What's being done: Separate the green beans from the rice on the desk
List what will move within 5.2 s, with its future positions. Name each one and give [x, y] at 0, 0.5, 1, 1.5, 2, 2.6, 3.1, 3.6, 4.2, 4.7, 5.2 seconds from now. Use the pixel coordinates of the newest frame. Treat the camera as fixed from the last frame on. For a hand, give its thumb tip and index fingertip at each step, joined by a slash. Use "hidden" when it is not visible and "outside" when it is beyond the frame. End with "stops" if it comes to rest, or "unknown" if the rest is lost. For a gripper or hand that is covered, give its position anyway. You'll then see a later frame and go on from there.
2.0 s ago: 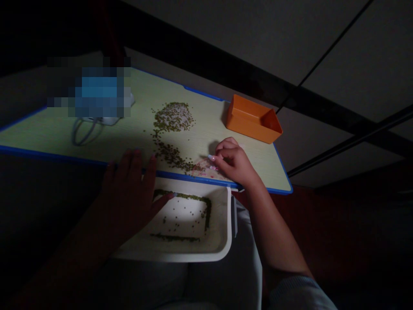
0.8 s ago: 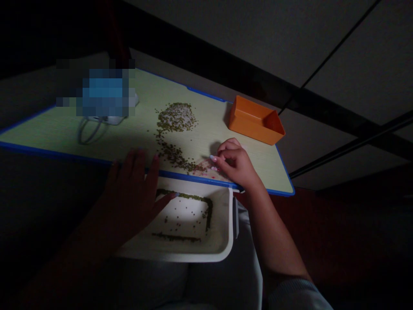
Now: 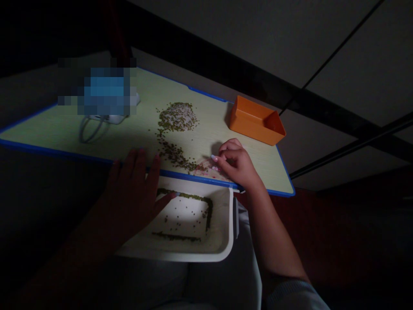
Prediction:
clear pink plastic scraper: [208, 167] [208, 167] [206, 165] [205, 163] [205, 165] [204, 165] [202, 165] stops
right hand: [213, 158]/[222, 169] [213, 158]/[223, 169] [209, 157]/[220, 167] [209, 154]/[219, 164] [209, 156]/[220, 167] [207, 155]/[218, 166] [206, 155]/[216, 165] stops

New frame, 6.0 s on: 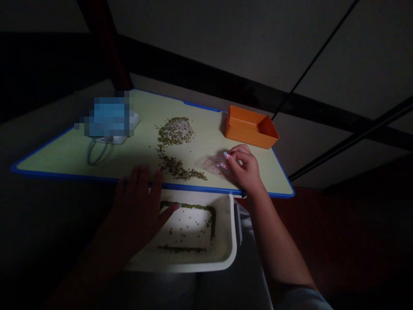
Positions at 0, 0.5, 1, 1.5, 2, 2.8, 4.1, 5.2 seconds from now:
clear pink plastic scraper: [218, 164] [219, 172] [207, 175] [207, 171] [214, 165] [240, 163] [219, 159] [227, 165]
left hand: [172, 202]/[159, 171] [172, 203]/[157, 172] [171, 203]/[158, 173] [172, 205]/[160, 170] [171, 204]/[161, 172] [173, 205]/[162, 171] [173, 204]/[161, 172] [178, 209]/[162, 172]
right hand: [225, 154]/[229, 168] [226, 162]/[230, 174] [213, 166]/[221, 178] [210, 163]/[216, 168] [219, 158]/[225, 159] [250, 158]/[251, 168] [228, 153]/[229, 162] [238, 160]/[238, 172]

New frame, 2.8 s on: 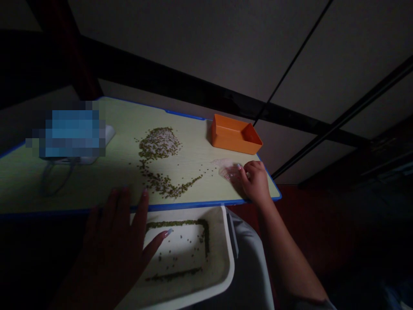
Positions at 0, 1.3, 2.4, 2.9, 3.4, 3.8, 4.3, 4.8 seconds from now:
clear pink plastic scraper: [230, 172] [209, 170] [218, 176] [214, 176] [212, 173] [206, 175] [205, 167] [221, 168]
left hand: [163, 228]/[149, 191] [163, 227]/[148, 193] [170, 233]/[148, 193] [170, 232]/[148, 192] [165, 230]/[149, 194] [162, 229]/[150, 194] [164, 229]/[148, 194] [168, 233]/[149, 192]
right hand: [239, 167]/[241, 176] [219, 163]/[219, 172] [228, 170]/[229, 181] [224, 171]/[226, 181] [222, 166]/[222, 175] [216, 167]/[218, 176] [213, 160]/[216, 168] [230, 162]/[230, 170]

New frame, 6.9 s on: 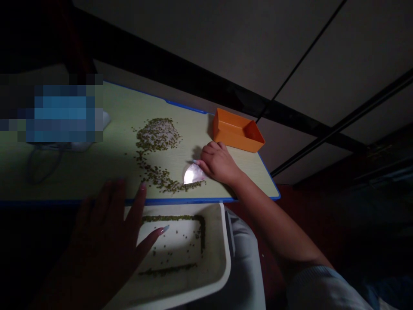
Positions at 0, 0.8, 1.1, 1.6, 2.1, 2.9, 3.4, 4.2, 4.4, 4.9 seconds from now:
clear pink plastic scraper: [194, 174] [219, 182] [213, 186] [213, 177] [203, 171] [207, 183] [212, 187] [207, 180] [205, 183] [206, 187]
left hand: [158, 225]/[148, 189] [165, 230]/[145, 187] [166, 228]/[146, 186] [161, 228]/[146, 187] [166, 229]/[147, 186] stops
right hand: [194, 163]/[200, 163] [229, 171]/[231, 180] [220, 178]/[225, 187] [219, 167]/[222, 175] [211, 162]/[213, 167] [215, 172]/[219, 179] [222, 177]/[225, 185] [215, 171]/[220, 179] [212, 172]/[217, 180] [212, 176]/[216, 184]

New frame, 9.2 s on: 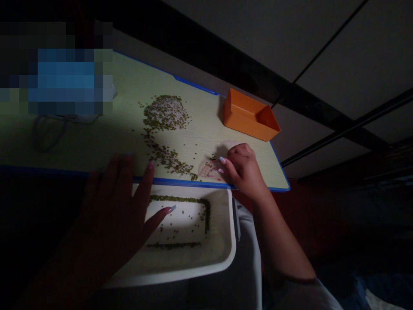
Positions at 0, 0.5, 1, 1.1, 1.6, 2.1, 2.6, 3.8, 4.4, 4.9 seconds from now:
left hand: [171, 210]/[153, 164] [172, 211]/[154, 164] [173, 210]/[155, 163] [172, 211]/[155, 164] [172, 212]/[154, 164] [171, 212]/[153, 164] [171, 212]/[154, 164] [171, 211]/[153, 164] [164, 204]/[155, 163] [172, 212]/[153, 165]

